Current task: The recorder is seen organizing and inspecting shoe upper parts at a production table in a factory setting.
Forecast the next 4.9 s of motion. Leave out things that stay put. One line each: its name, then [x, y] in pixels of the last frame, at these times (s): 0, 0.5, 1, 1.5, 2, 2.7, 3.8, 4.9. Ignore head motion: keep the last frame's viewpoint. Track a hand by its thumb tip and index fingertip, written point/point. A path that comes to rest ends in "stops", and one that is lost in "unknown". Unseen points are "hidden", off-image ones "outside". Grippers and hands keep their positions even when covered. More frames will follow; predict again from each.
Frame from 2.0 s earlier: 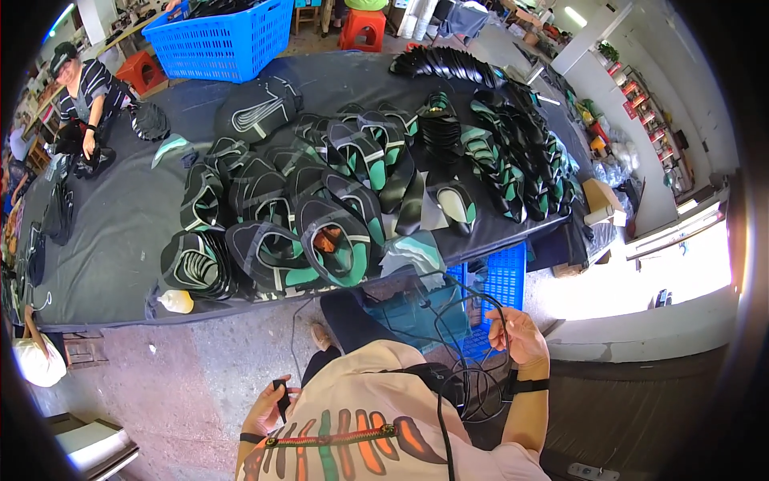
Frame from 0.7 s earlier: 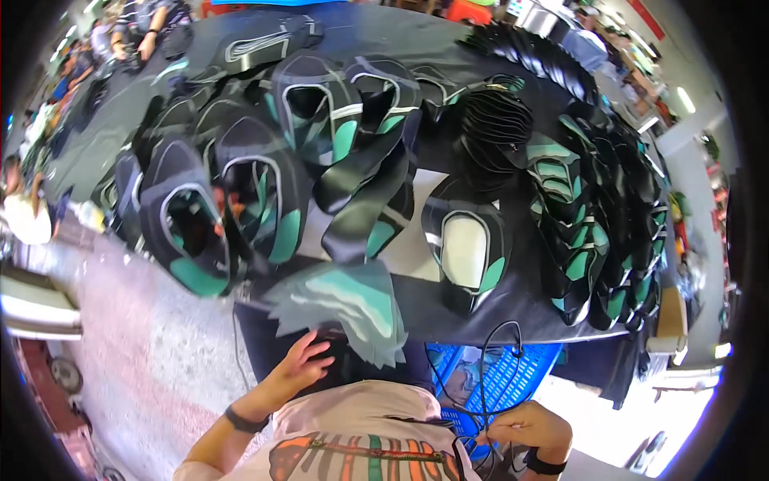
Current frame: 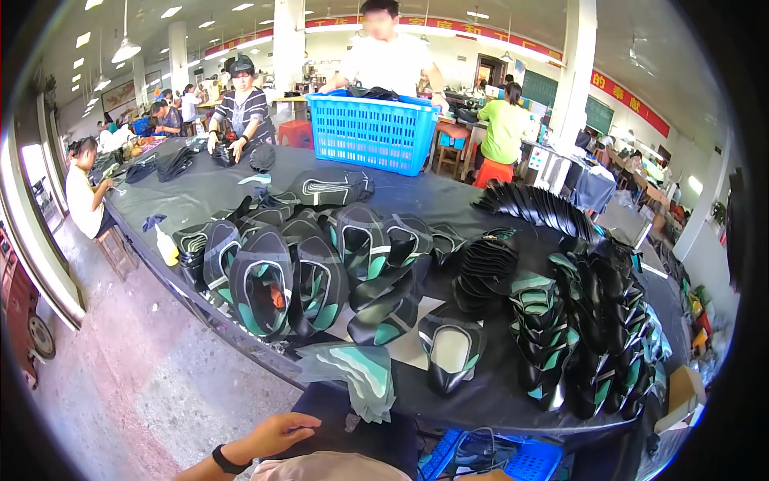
left hand: [313, 435]/[319, 424] [312, 433]/[317, 427] [325, 434]/[331, 427] [342, 411]/[347, 412] [382, 390]/[384, 393] [290, 266]/[295, 223] [279, 419]/[271, 412] [316, 402]/[316, 399]
right hand: outside [451, 474]/outside [453, 464]/[458, 466] [468, 414]/[457, 407] [481, 401]/[469, 398] [449, 392]/[439, 389] [450, 473]/[448, 474] [478, 446]/[479, 443]

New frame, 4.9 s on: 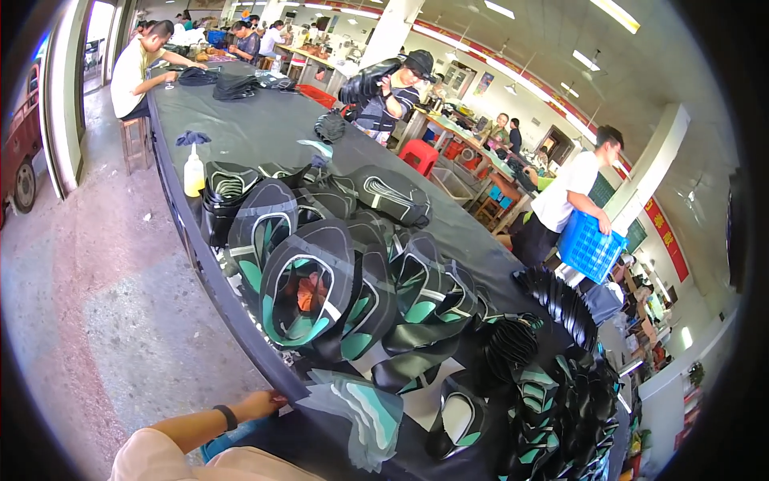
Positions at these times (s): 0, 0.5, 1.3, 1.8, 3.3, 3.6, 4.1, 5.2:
left hand: [284, 404]/[283, 399] [247, 427]/[242, 408] [200, 398]/[187, 407] [239, 376]/[247, 383] [292, 230]/[267, 206] [289, 230]/[272, 205] [338, 333]/[326, 284] [377, 442]/[400, 426]
right hand: outside outside outside outside [474, 429]/[468, 423] [469, 448]/[462, 442] [471, 452]/[466, 447] [456, 454]/[469, 439]

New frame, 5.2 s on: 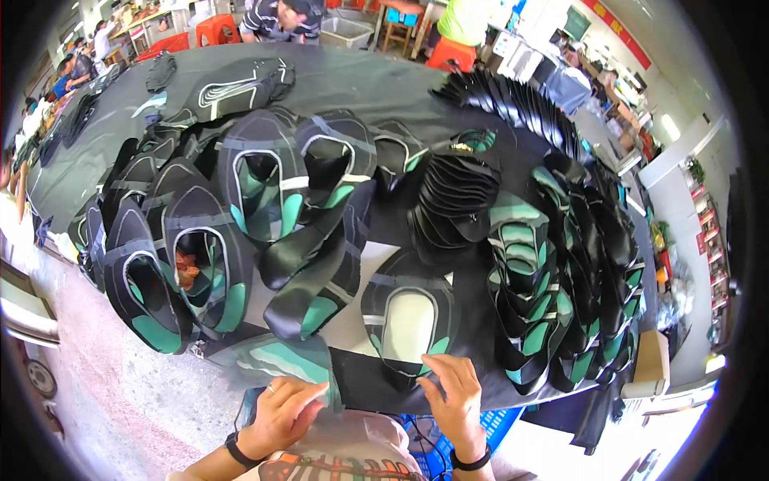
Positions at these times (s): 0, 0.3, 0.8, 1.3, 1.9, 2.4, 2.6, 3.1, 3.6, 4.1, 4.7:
black shoe upper with grey tape and green heel: [408, 316] [406, 321] [395, 339] stops
left hand: [318, 403]/[324, 383] [326, 402]/[341, 388] [294, 384]/[301, 372] [298, 384]/[307, 374] [289, 382]/[301, 371] [285, 389]/[298, 372] [283, 392]/[295, 374] [283, 387]/[294, 376] [283, 382]/[293, 374] [281, 390]/[298, 379] [262, 402]/[270, 391]
right hand: [425, 379]/[431, 358] [404, 397]/[408, 375] [381, 419]/[381, 403] [469, 295]/[488, 243] [461, 262]/[473, 200] [481, 148]/[481, 153] [471, 154]/[468, 148] [492, 131]/[492, 148] [496, 128]/[495, 144] [516, 176]/[511, 181] [480, 233]/[463, 247]

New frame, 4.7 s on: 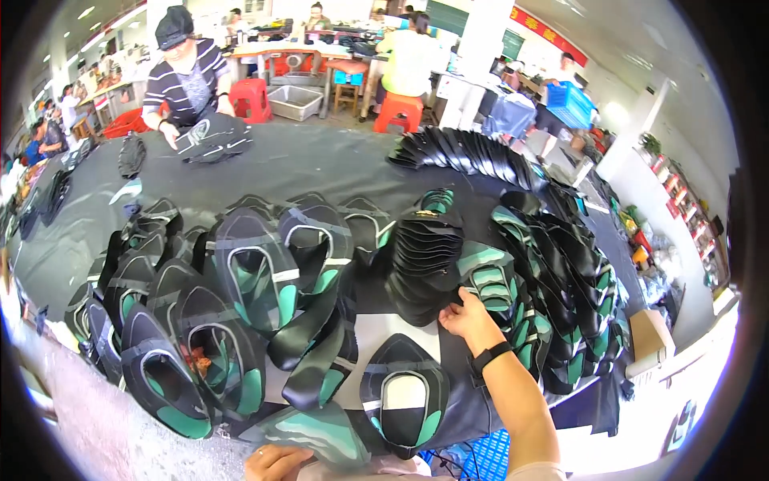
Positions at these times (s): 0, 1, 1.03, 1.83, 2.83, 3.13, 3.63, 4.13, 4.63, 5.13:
stack of nested black shoe uppers: [425, 259] [433, 264] [433, 268] [439, 261] [448, 242] [441, 234] [434, 251] [420, 250] [427, 262] [436, 244]
left hand: [300, 464]/[308, 454] [325, 470]/[330, 452] [323, 474]/[329, 457] [398, 411]/[416, 398] [444, 267]/[435, 227] [450, 272]/[436, 227] [460, 257]/[420, 215] [429, 243]/[390, 213] [458, 235]/[427, 214] [498, 276]/[419, 183]
right hand: [462, 286]/[449, 300] [481, 283]/[453, 284] [476, 280]/[451, 281] [463, 258]/[431, 258] [442, 285]/[438, 282] [448, 281]/[445, 276] [455, 268]/[463, 256] [444, 263]/[451, 251] [465, 246]/[468, 239] [502, 272]/[517, 239]

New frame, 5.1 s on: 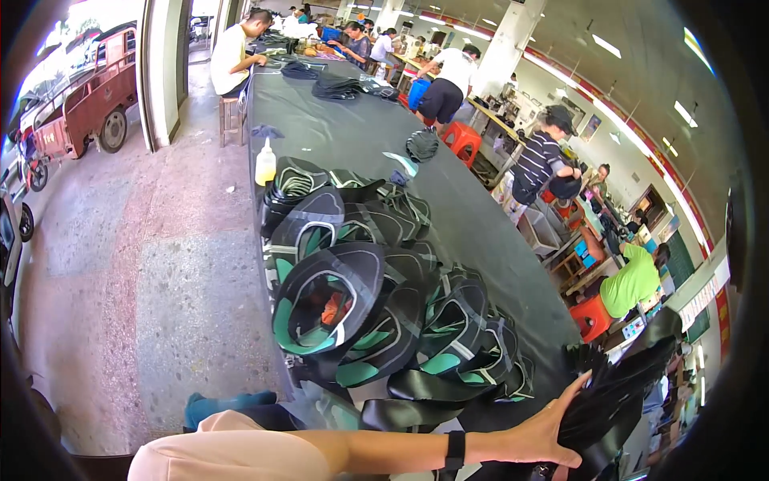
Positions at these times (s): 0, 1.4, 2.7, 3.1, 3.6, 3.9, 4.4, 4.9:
stack of nested black shoe uppers: [607, 403] [344, 205] [347, 215] [344, 155] [337, 137] [325, 164] [325, 166] [332, 166]
left hand: [569, 461]/[590, 375] [286, 207]/[319, 209] [294, 196]/[311, 196] [321, 126]/[336, 134] [317, 108]/[331, 119] [312, 138]/[313, 140] [321, 157]/[316, 146] [291, 176]/[306, 158]
right hand: [568, 463]/[590, 455] [328, 356]/[327, 324] [396, 412]/[386, 409] [429, 440]/[419, 437] [430, 443]/[425, 432] [431, 444]/[428, 432] [427, 456]/[424, 444] outside

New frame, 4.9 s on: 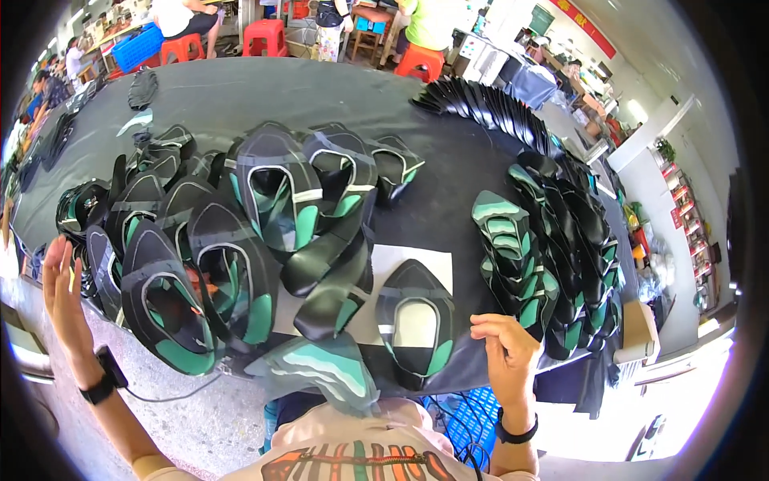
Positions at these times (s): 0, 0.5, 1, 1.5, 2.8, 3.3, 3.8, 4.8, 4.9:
black shoe upper with grey tape and green heel: [416, 320] [412, 323] [413, 319] [398, 333] [407, 337] stops
teal and grey toe lining piece: [327, 367] [327, 367] [327, 367] [337, 368] [364, 357] [413, 367] [411, 368] stops
black shoe upper with gold buckle: [502, 225] [502, 225] [502, 225] [502, 225] [502, 225] [502, 225] [503, 220] [529, 217] [522, 219]
left hand: [62, 269]/[56, 241] [304, 393]/[316, 377] [343, 391]/[346, 369] [320, 370]/[310, 342] [341, 364]/[327, 357] [396, 364]/[390, 352] [394, 366]/[389, 355] [379, 365]/[380, 354] [379, 364]/[380, 352]
right hand: [487, 339]/[477, 331] [425, 394]/[424, 372] [417, 395]/[417, 369] [400, 413]/[401, 389] [471, 336]/[472, 322] [496, 252]/[503, 241] [500, 226]/[504, 232] [572, 241]/[556, 233] [567, 240]/[552, 234]

